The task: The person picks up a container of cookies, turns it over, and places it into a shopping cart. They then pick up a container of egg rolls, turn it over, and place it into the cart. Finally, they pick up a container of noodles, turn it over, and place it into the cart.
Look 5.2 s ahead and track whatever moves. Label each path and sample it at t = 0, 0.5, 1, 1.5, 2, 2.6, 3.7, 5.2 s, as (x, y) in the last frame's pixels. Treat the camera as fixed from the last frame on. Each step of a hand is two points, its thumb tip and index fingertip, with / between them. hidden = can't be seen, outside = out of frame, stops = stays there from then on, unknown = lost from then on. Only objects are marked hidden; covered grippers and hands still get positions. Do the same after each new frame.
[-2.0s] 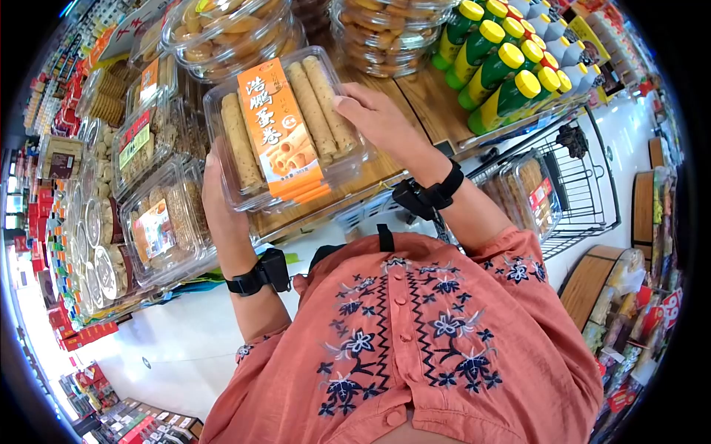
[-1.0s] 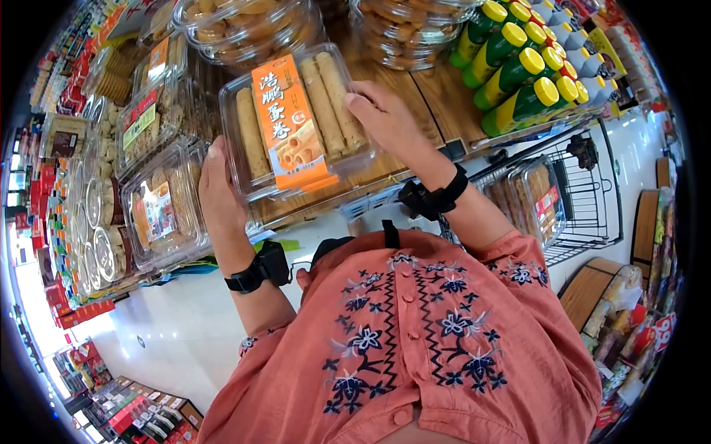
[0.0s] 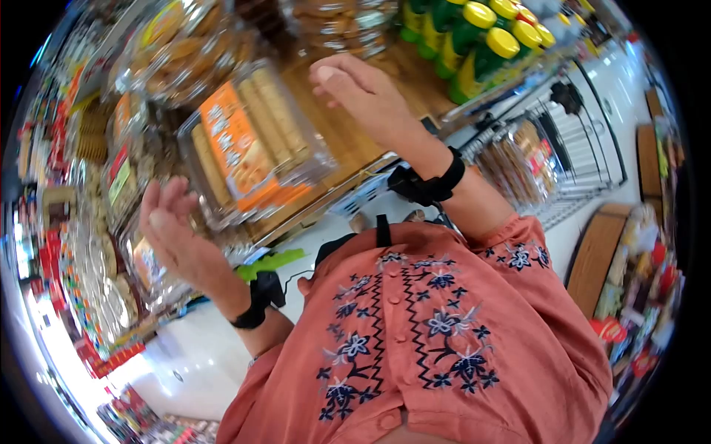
clear egg roll box with orange label: hidden (469, 179) (469, 179) (455, 187) (460, 185) (481, 188) (473, 126) (284, 67)
left hand: (151, 213)/(153, 185) (428, 155)/(426, 147) (464, 160)/(459, 166) (467, 170)/(458, 177) (465, 176)/(458, 183) (457, 169)/(453, 175) (434, 103)/(431, 91) (171, 114)/(200, 78)
right hand: (324, 78)/(318, 82) (476, 121)/(463, 123) (504, 184)/(498, 185) (467, 205)/(466, 210) (468, 200)/(466, 205) (495, 206)/(491, 204) (537, 147)/(524, 151) (384, 31)/(389, 54)

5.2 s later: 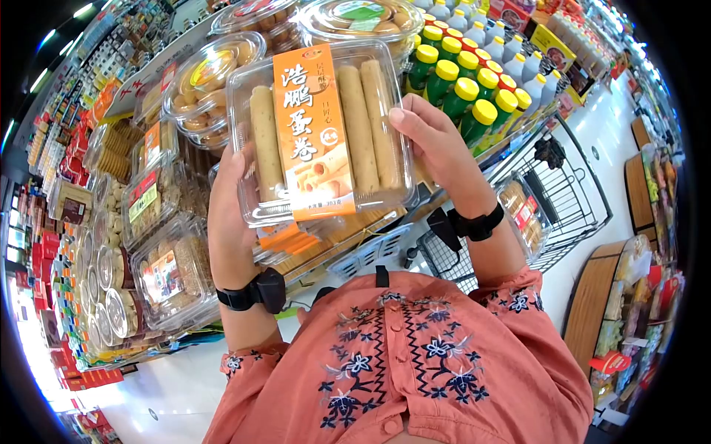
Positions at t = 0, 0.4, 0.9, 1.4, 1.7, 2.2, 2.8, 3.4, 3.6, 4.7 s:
clear egg roll box with orange label: (320, 131) (307, 150) (299, 171) (266, 185) (255, 144) (252, 178) (259, 179) (265, 183) stops
left hand: (234, 149)/(254, 126) (220, 163)/(238, 137) (225, 168)/(251, 146) (226, 184)/(258, 167) (218, 207)/(207, 181) (196, 219)/(205, 205) (198, 213)/(206, 202) (190, 268)/(188, 246) (230, 291)/(233, 281) (268, 260)/(266, 251)
right hand: (397, 112)/(399, 129) (370, 119)/(377, 132) (365, 157)/(372, 153) (376, 233)/(371, 200) (329, 131)/(319, 121) (304, 168)/(301, 158) (310, 163)/(307, 153) (341, 164)/(333, 174) (335, 175)/(330, 187) (318, 183)/(314, 184)

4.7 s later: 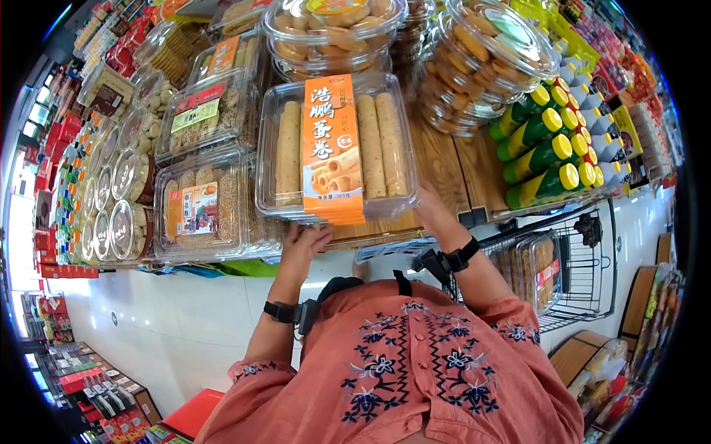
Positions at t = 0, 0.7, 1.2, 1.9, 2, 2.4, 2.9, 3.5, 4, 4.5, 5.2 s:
clear egg roll box with orange label: (336, 147) (332, 138) (331, 139) (370, 136) (381, 134) (411, 131) (419, 128) stops
stack of clear egg roll boxes: (344, 222) (343, 217) (342, 212) (376, 212) (383, 211) (406, 207) stops
left hand: (316, 226)/(314, 215) (311, 225)/(310, 212) (310, 227)/(313, 221) (342, 225)/(345, 218) (349, 221)/(351, 216) (370, 219)/(373, 214) (324, 255)/(333, 250) (196, 277)/(201, 268) (202, 264)/(213, 258) (203, 264)/(217, 262) (213, 254)/(211, 244)
right hand: (404, 172)/(393, 168) (405, 170)/(395, 168) (398, 184)/(390, 188) (423, 190)/(415, 185) (429, 188)/(423, 182) (448, 182)/(440, 178) (454, 202)/(449, 204) (315, 229)/(311, 230) (286, 228)/(286, 230) (286, 225)/(289, 228) (290, 198)/(287, 206)

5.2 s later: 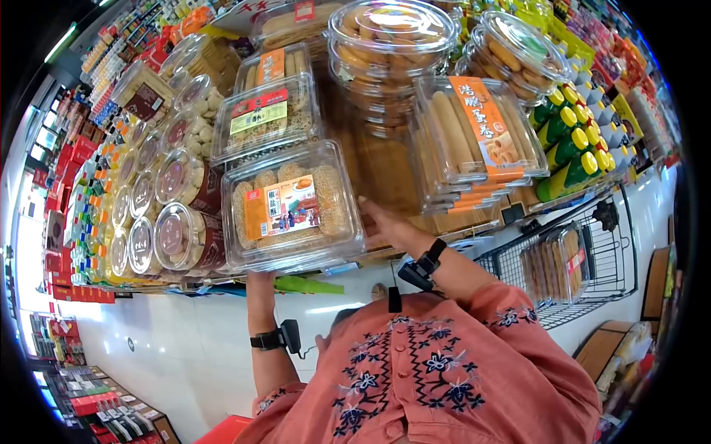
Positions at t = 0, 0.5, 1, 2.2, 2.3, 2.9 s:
stack of clear sesame cookie boxes: (289, 206) (305, 201) (307, 200) (334, 248) (346, 258) (484, 290)
left hand: (273, 265)/(269, 254) (286, 258)/(280, 243) (267, 238)/(274, 228) (271, 258)/(281, 251) (277, 272)/(287, 266) (367, 308)/(369, 307)
right hand: (362, 200)/(352, 212) (374, 187)/(354, 199) (374, 182)/(353, 187) (412, 228)/(394, 226) (437, 238)/(406, 235) (556, 290)/(531, 284)

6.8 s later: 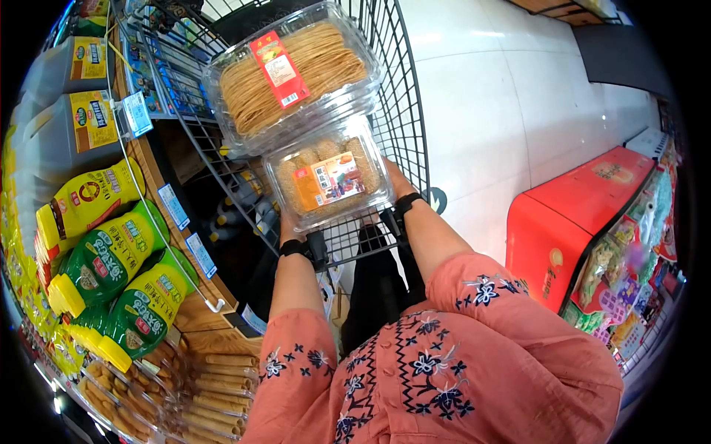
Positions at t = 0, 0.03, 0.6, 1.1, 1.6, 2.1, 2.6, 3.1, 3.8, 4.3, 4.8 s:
stack of clear sesame cookie boxes: (329, 178) (329, 176) (325, 167) (333, 168) (338, 163) (340, 165) (347, 168) (359, 168) (358, 155) (367, 151) (367, 150)
right hand: (368, 150)/(355, 159) (368, 150)/(356, 158) (381, 152)/(368, 163) (373, 181)/(374, 176) (385, 154)/(376, 162) (384, 153)/(366, 161) (390, 151)/(365, 154) (395, 153)/(372, 158) (417, 178)/(411, 186) (429, 143)/(430, 158) (431, 144)/(431, 158)

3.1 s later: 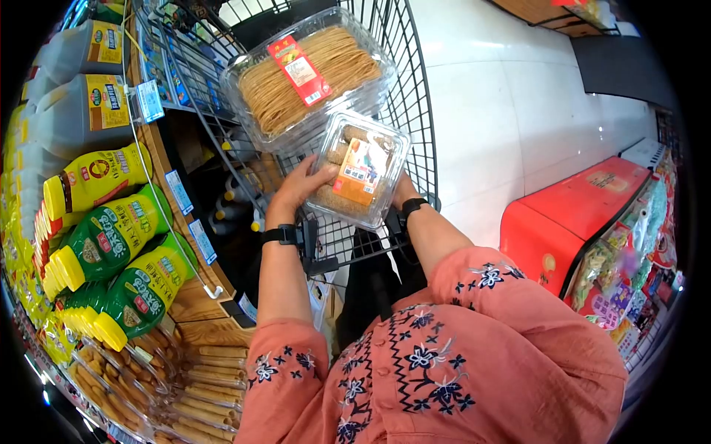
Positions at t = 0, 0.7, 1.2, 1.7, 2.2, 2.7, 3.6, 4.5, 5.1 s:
clear egg roll box with orange label: hidden hidden hidden hidden hidden hidden (241, 396) (242, 387) (262, 402)
clear egg roll box with orange label: hidden (208, 433) (208, 433) (208, 433) (208, 433) (208, 433) (208, 433) (199, 392) (221, 405)
stack of clear egg roll boxes: (213, 375) (213, 375) (213, 375) (213, 375) (213, 375) (213, 375) (213, 375) (255, 379) (271, 395)
stack of clear sesame cookie boxes: (358, 169) (357, 156) (366, 153) (366, 152) (365, 143) (355, 123) stops
left hand: (333, 169)/(318, 159) (337, 176)/(321, 161) (342, 178)/(333, 169) (345, 180)/(334, 168) (340, 231)/(327, 217) unknown
right hand: (394, 153)/(371, 157) (414, 173)/(408, 182) (426, 142)/(427, 157) (428, 143)/(428, 156) (424, 147)/(429, 156) (426, 143)/(426, 144) (251, 400)/(257, 391) (220, 371)/(213, 367) (236, 400)/(227, 391)

